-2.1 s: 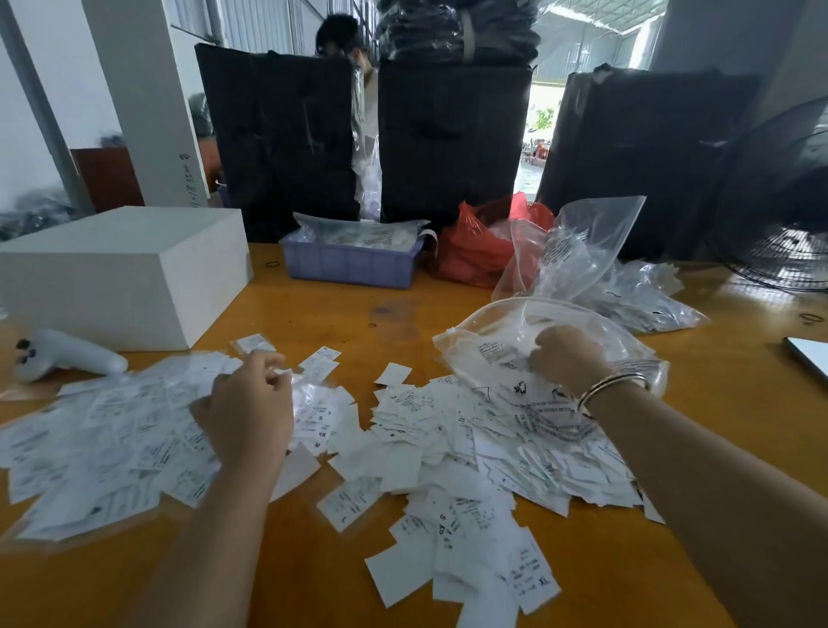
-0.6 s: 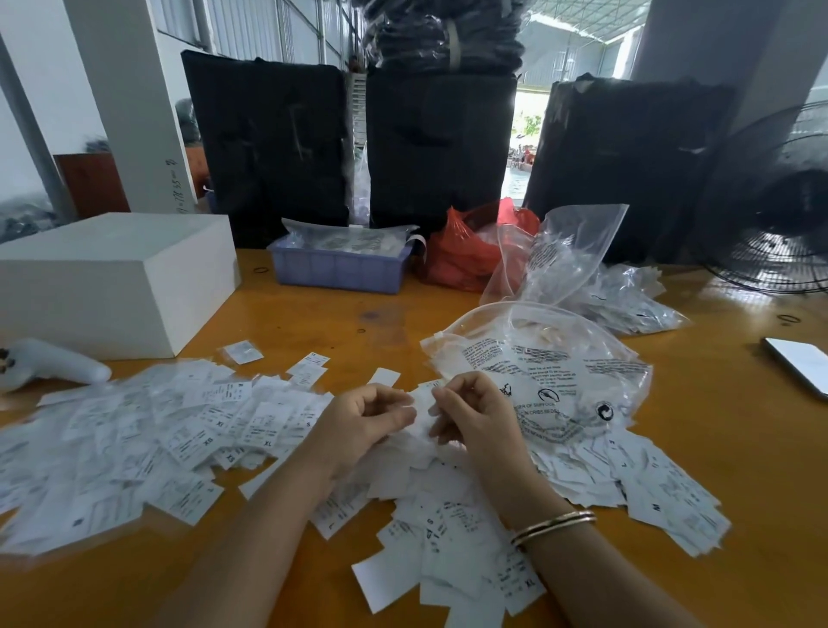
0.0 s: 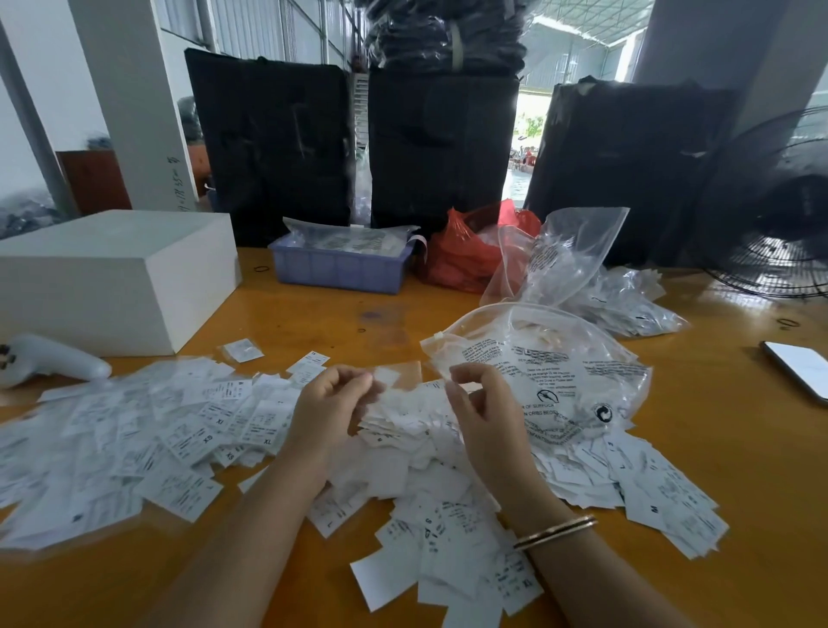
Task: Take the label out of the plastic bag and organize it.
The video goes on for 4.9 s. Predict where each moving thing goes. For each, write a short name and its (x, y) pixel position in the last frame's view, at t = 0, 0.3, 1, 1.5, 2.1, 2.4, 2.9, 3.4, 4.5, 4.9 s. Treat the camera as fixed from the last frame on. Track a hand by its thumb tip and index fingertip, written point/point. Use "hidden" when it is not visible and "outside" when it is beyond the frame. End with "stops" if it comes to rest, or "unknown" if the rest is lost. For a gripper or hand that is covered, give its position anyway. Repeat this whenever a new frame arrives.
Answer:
small clear plastic bag: (395, 379) (347, 381) (371, 375) (367, 376) (392, 377) (402, 378) (407, 383) (418, 398) (283, 381) hidden
white printed label: hidden hidden hidden (435, 409) (444, 386) (456, 371) (452, 374) (433, 396) (283, 382) hidden
left hand: (366, 377)/(374, 379) (349, 373)/(349, 362) (362, 363)/(366, 369) (374, 387)/(368, 354) (395, 385)/(390, 372) (406, 394)/(403, 366) (410, 398)/(406, 374) (415, 396)/(411, 377) (293, 380)/(274, 345) (334, 392)/(345, 374)
right hand: (446, 383)/(446, 376) (431, 420)/(431, 391) (411, 415)/(400, 397) (444, 409)/(416, 401) (456, 386)/(443, 371) (457, 376)/(464, 353) (453, 378)/(459, 354) (438, 396)/(432, 369) (497, 336)/(485, 330) (520, 366)/(530, 373)

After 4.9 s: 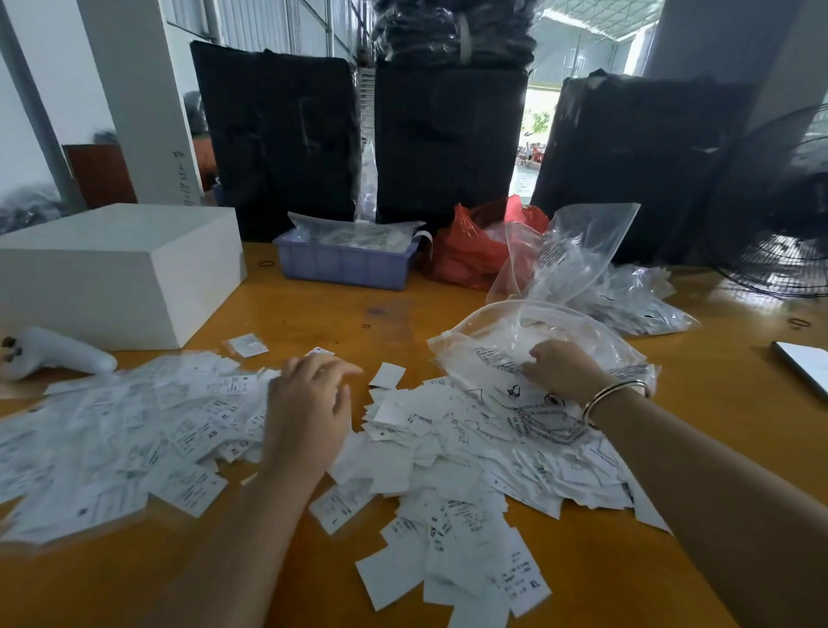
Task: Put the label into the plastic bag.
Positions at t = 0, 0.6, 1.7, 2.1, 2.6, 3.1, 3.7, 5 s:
small clear plastic bag: hidden hidden (534, 337) (414, 381) (393, 379) (386, 377) (412, 369) (405, 390)
white printed label: hidden hidden hidden hidden (422, 413) (433, 388) (435, 387) (451, 367)
left hand: (340, 388)/(351, 370) (381, 399)/(395, 390) (378, 395)/(390, 384) (414, 383)/(418, 368) (383, 380)/(384, 376) (404, 385)/(399, 374) (420, 388)/(421, 376) (411, 396)/(406, 381)
right hand: (527, 364)/(537, 371) (541, 370)/(537, 380) (548, 325)/(554, 355) (423, 372)/(418, 381) (424, 413)/(422, 409) (457, 388)/(432, 380) (436, 384)/(427, 389) (463, 372)/(457, 357)

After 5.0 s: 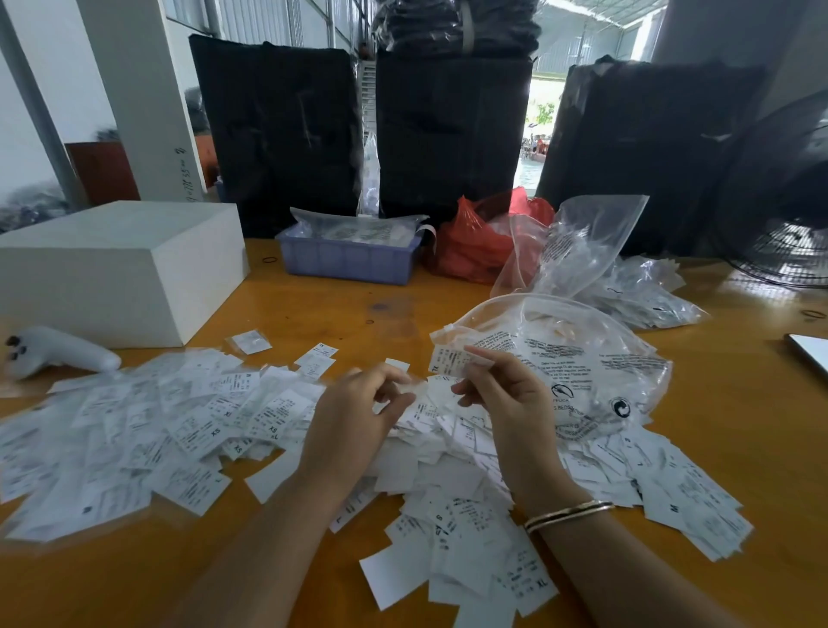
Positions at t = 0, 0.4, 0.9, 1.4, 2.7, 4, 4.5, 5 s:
small clear plastic bag: (409, 386) (413, 386) (419, 389) (415, 378) (433, 378) (323, 375) (311, 388) (298, 402)
white printed label: (455, 363) (441, 377) (442, 387) (460, 368) (447, 375) (321, 375) (309, 388) (298, 402)
left hand: (415, 392)/(410, 377) (415, 394)/(410, 377) (416, 389)/(419, 384) (415, 382)/(413, 380) (417, 381)/(421, 384) (314, 358)/(305, 338) (319, 375)/(318, 349) (397, 375)/(402, 359)
right hand: (467, 368)/(461, 353) (457, 377)/(448, 367) (455, 385)/(441, 371) (471, 369)/(463, 357) (459, 377)/(448, 364) (527, 314)/(510, 303) (544, 354)/(533, 361) (496, 308)/(499, 312)

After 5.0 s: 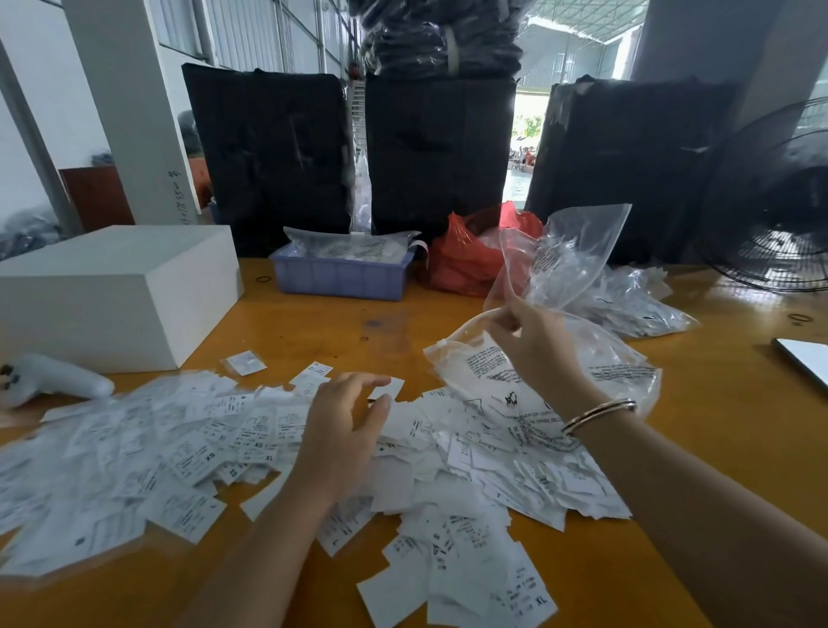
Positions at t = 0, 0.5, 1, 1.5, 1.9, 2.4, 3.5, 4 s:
small clear plastic bag: (499, 317) (415, 401) (352, 382) (382, 379) (406, 418) (410, 411) stops
white printed label: hidden hidden hidden (455, 394) (453, 367) (441, 391) (455, 387) (462, 378)
left hand: (391, 393)/(396, 377) (406, 403)/(408, 400) (342, 377)/(351, 371) (391, 380)/(383, 401) (423, 422)/(410, 426) (423, 416)/(418, 413) stops
right hand: (487, 323)/(490, 327) (422, 386)/(424, 386) (388, 430)/(384, 426) (466, 384)/(450, 364) (461, 374)/(462, 338) (447, 394)/(442, 366) (450, 385)/(443, 365) (459, 375)/(454, 355)

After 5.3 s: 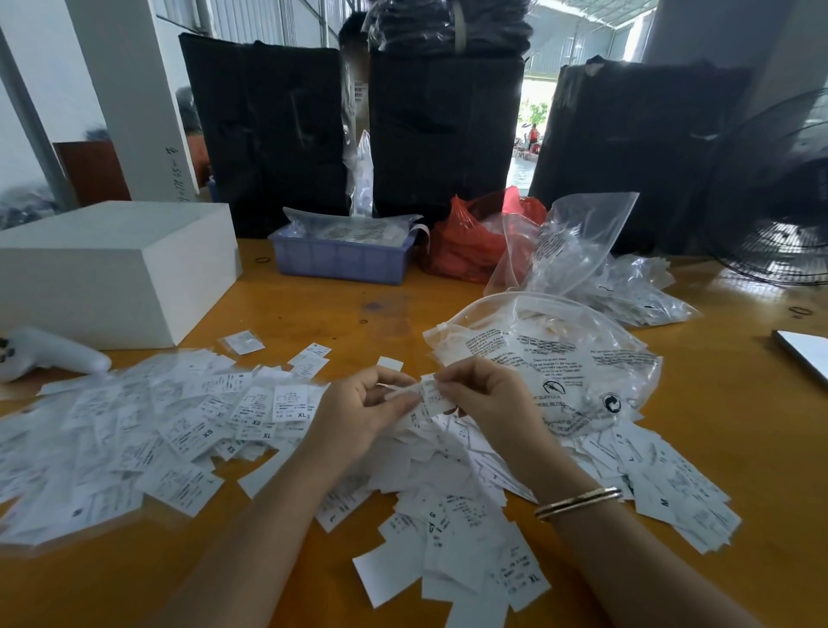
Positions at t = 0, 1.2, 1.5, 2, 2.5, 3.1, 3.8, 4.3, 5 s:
small clear plastic bag: (414, 392) hidden hidden (296, 409) stops
white printed label: (435, 394) hidden hidden (296, 409) stops
small clear plastic bag: hidden hidden hidden (467, 339) (424, 393) (394, 382) (346, 361) (360, 372) (401, 377)
left hand: (422, 395)/(417, 381) (296, 377)/(298, 345) (322, 379)/(331, 358) (425, 380)/(428, 375) (412, 389)/(414, 393) (378, 376)/(386, 373) (335, 339)/(342, 349) (384, 362)/(374, 364) (416, 383)/(406, 370)
right hand: (438, 389)/(434, 383) (532, 363)/(534, 367) (533, 357)/(529, 365) (475, 328)/(477, 333) (427, 370)/(432, 361) (575, 312)/(549, 290) (390, 426)/(387, 406) (409, 417)/(404, 417) (444, 370)/(452, 335)

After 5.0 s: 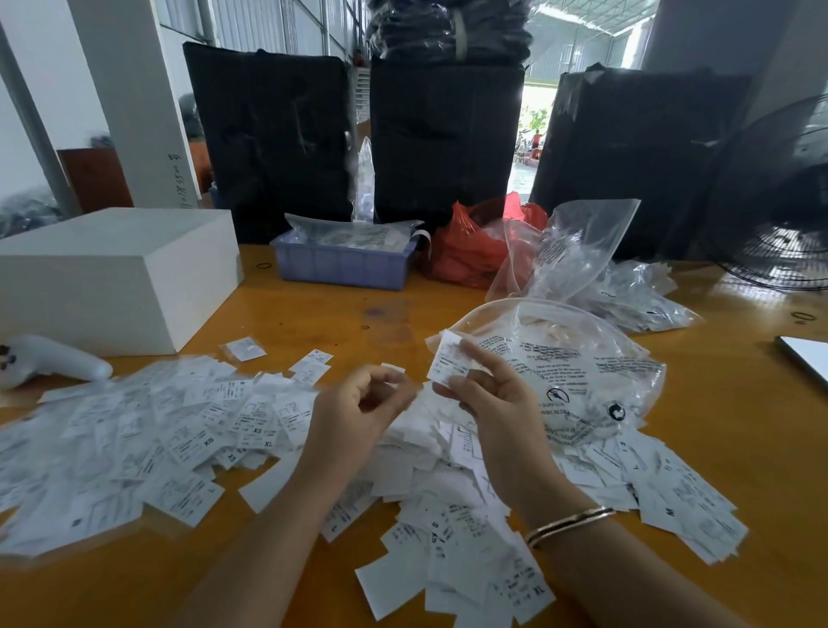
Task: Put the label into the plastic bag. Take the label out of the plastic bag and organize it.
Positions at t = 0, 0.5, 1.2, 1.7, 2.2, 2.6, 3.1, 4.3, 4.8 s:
small clear plastic bag: (404, 386) (415, 392) (421, 400) (404, 415) (339, 382) (313, 395) (277, 411) stops
white printed label: (454, 361) (449, 373) (438, 397) (405, 415) (337, 382) (311, 395) (277, 411) stops
small clear plastic bag: hidden hidden hidden hidden hidden hidden (429, 365) (386, 379) (360, 370)
white printed label: hidden hidden hidden hidden hidden hidden hidden (491, 374) (446, 395)
left hand: (418, 392)/(408, 378) (426, 401)/(418, 386) (423, 402)/(423, 398) (413, 387)/(410, 386) (329, 370)/(330, 349) (278, 404)/(297, 384) (414, 385)/(420, 367) (405, 380)/(397, 368) (381, 372)/(370, 347)
right hand: (447, 378)/(454, 342) (440, 379)/(438, 381) (424, 401)/(430, 423) (411, 407)/(407, 412) (507, 331)/(499, 323) (532, 364)/(540, 371) (438, 357)/(429, 377) (482, 382)/(471, 354) (441, 399)/(453, 375)

